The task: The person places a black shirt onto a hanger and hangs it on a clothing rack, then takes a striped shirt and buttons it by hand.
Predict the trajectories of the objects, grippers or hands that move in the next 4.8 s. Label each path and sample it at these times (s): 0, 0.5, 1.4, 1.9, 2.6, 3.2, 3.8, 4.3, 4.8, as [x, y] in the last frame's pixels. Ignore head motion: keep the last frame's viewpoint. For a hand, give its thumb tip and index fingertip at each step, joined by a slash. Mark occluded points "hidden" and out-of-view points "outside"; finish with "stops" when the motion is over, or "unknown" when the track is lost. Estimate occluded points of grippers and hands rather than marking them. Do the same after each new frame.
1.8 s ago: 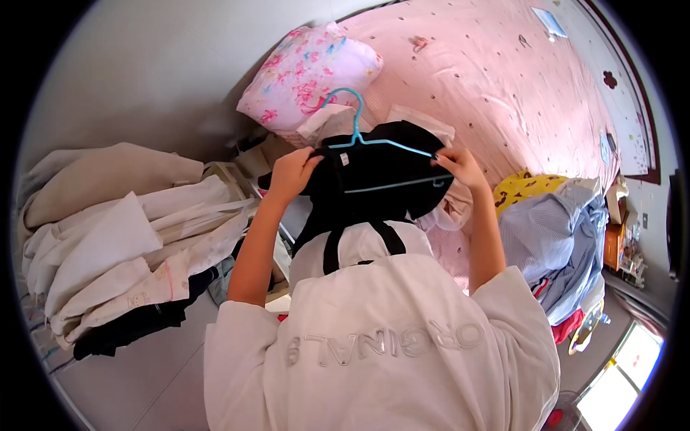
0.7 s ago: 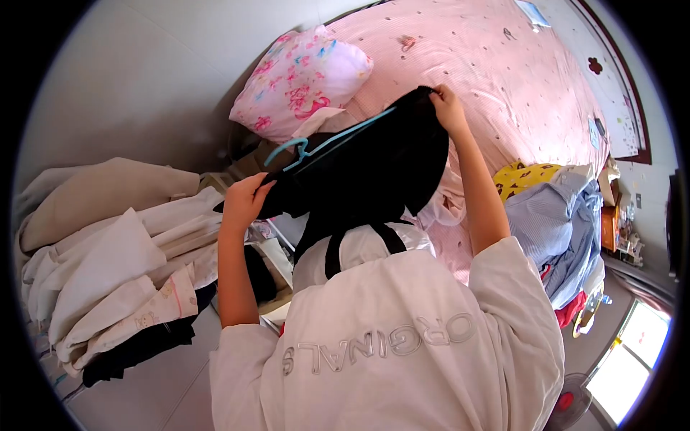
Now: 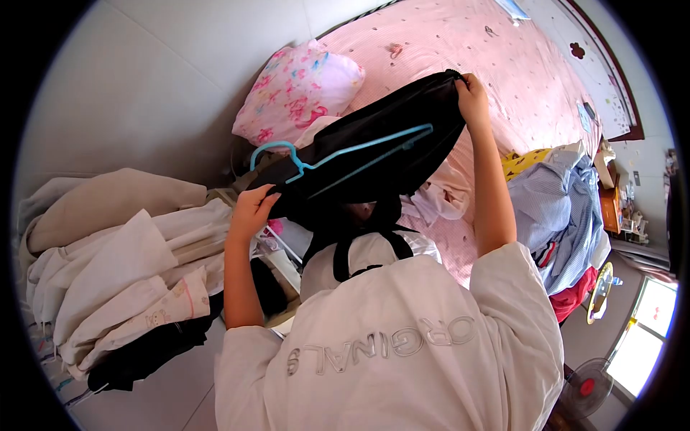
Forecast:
black shirt: [367, 151] [367, 157] [342, 151] [351, 162] [413, 107] [404, 101] [378, 122] [359, 132] [363, 143]
teal plastic hanger: [300, 165] [288, 149] [265, 92] [228, 10] [378, 66] outside [367, 28] [365, 91] [365, 91]
left hand: [276, 192]/[275, 188] [269, 184]/[267, 185] [235, 148]/[230, 138] [173, 109]/[157, 95] [385, 132]/[343, 95] [380, 181]/[374, 183] [385, 182]/[375, 183] [372, 174]/[370, 168] [348, 202]/[338, 190]
right hand: [457, 79]/[457, 80] [475, 84]/[476, 82] [443, 96]/[469, 70] [507, 97]/[524, 100] [568, 93]/[576, 103] [540, 98]/[543, 103] [469, 75]/[477, 81] [390, 154]/[395, 151] [394, 190]/[397, 193]

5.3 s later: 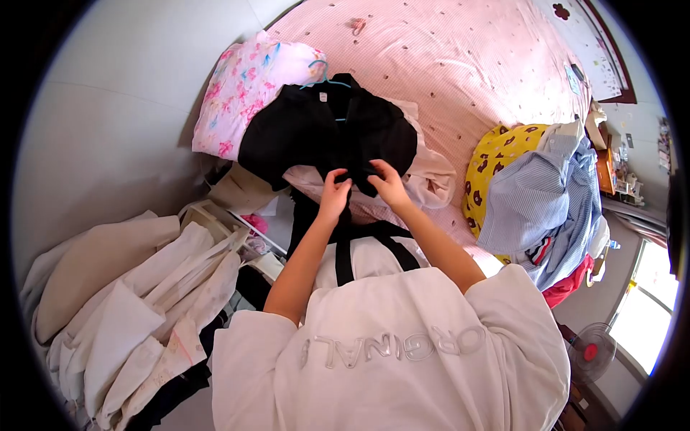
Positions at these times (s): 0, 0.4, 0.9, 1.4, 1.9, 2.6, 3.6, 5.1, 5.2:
black shirt: [329, 134] [333, 139] [335, 146] [335, 148] [333, 148] [336, 150] [337, 155] stops
left hand: [349, 182]/[348, 174] [338, 175]/[339, 177] [330, 168]/[336, 164] [325, 157]/[326, 157] [321, 170]/[316, 164] [355, 204]/[369, 226] [353, 202]/[352, 200] [352, 188]/[349, 192] [357, 190]/[352, 195]
right hand: [368, 180]/[367, 165] [356, 216]/[345, 202] [357, 209]/[352, 216] [361, 213]/[362, 219] [359, 200]/[363, 204] [370, 193]/[370, 196] [363, 218]/[365, 224] [376, 197]/[372, 202] [374, 199]/[371, 204]

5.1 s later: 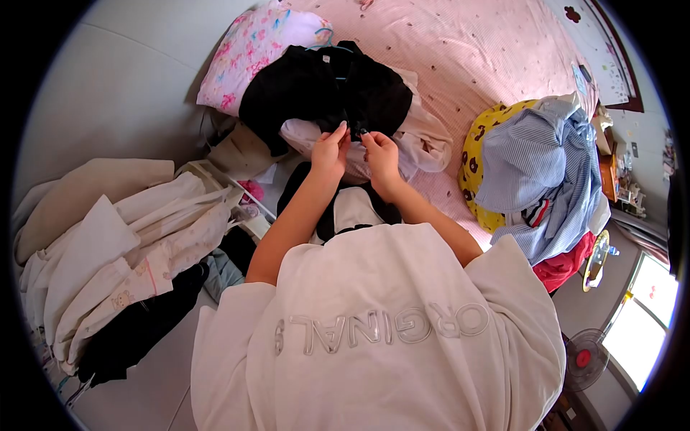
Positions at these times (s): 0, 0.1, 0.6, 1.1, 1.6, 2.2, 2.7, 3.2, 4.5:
left hand: [342, 124]/[338, 128] [347, 127]/[342, 131] [348, 127]/[342, 133] [340, 137]/[336, 142] [336, 138]/[338, 152] [331, 150]/[331, 162] [320, 159]/[317, 174] [327, 163]/[322, 179] [284, 192]/[280, 188]
right hand: [365, 134]/[361, 139] [363, 135]/[359, 140] [362, 136]/[360, 141] [354, 143]/[353, 148] [348, 148]/[346, 157] [350, 153]/[352, 153] [332, 176]/[327, 157] [338, 158]/[336, 153] [381, 80]/[390, 67]

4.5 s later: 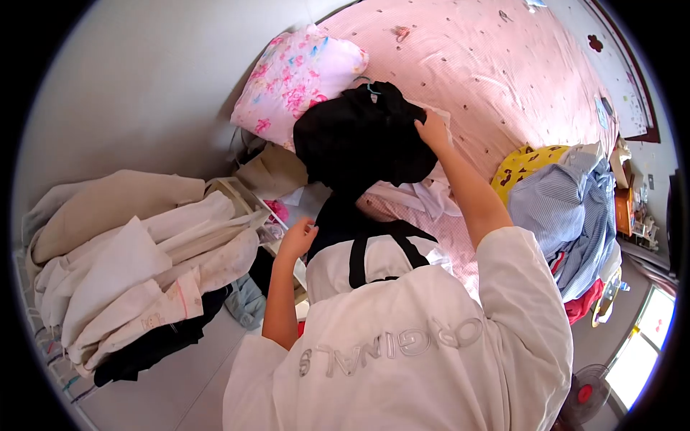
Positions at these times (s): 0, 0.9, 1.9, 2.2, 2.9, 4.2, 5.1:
black shirt: [363, 138] [368, 127] [319, 135] [277, 177] [289, 352] [149, 324] [163, 344]
teal plastic hanger: [370, 87] [361, 84] [242, 47] [155, 193] outside outside hidden
left hand: [316, 229]/[312, 224] [311, 152]/[301, 140] [166, 172]/[160, 172] [158, 243]/[153, 241] [227, 403]/[221, 399] [319, 343]/[306, 341] [340, 328]/[325, 325]
right hand: [416, 122]/[426, 109] [406, 107]/[412, 104] [469, 58]/[487, 51] [466, 128]/[462, 71] [312, 408]/[316, 395] [112, 395]/[106, 379] [279, 297]/[272, 287]

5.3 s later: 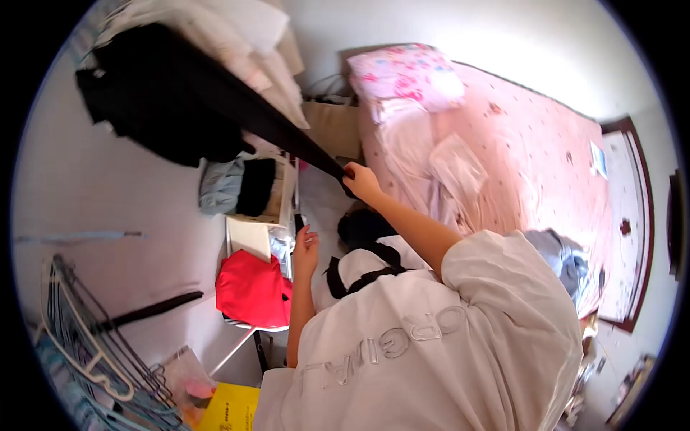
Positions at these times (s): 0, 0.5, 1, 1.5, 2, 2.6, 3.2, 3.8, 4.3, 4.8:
blue striped shirt: [557, 259] [557, 259] [557, 259] [557, 259] [557, 259] [543, 269] [455, 234] [482, 178] [476, 226] [472, 228]
left hand: [316, 238]/[309, 226] [337, 227]/[334, 220] [347, 224]/[344, 216] [437, 208]/[440, 200] [444, 254]/[448, 249] [454, 189]/[467, 200] [404, 224]/[414, 210] [384, 178]/[372, 152] [453, 188]/[457, 184] [418, 184]/[422, 175]
right hand: [346, 178]/[347, 170] [432, 214]/[443, 210] [450, 214]/[469, 211] [463, 212]/[487, 201] [562, 296]/[586, 308] [450, 234]/[466, 211] [457, 217]/[460, 209] [538, 186]/[544, 178] [516, 243]/[528, 231] [522, 244]/[532, 233]

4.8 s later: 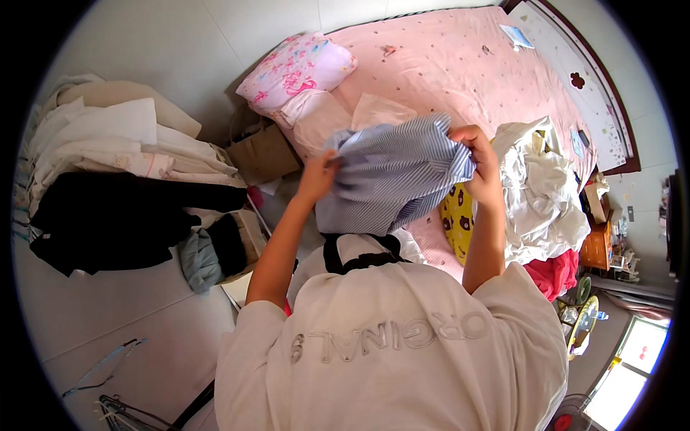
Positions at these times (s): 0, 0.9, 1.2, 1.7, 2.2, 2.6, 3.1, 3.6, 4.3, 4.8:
blue striped shirt: [390, 175] [285, 168] [294, 175] [316, 146] [311, 121] [337, 103] [362, 123] [361, 134] [340, 139] [342, 140]
left hand: [336, 163]/[336, 153] [192, 158]/[184, 151] [207, 164]/[198, 162] [226, 155]/[224, 144] [207, 118]/[205, 106] [235, 109]/[233, 110] [266, 169]/[266, 155] [291, 192]/[292, 195] [287, 188]/[284, 200] [266, 187]/[278, 194]
right hand: [451, 157]/[452, 140] [332, 132]/[333, 125] [358, 125]/[359, 114] [415, 94]/[406, 83] [425, 71]/[422, 61] [478, 76]/[479, 72] [473, 130]/[468, 117] [455, 126]/[455, 118] [410, 143]/[413, 135] [433, 135]/[439, 129]

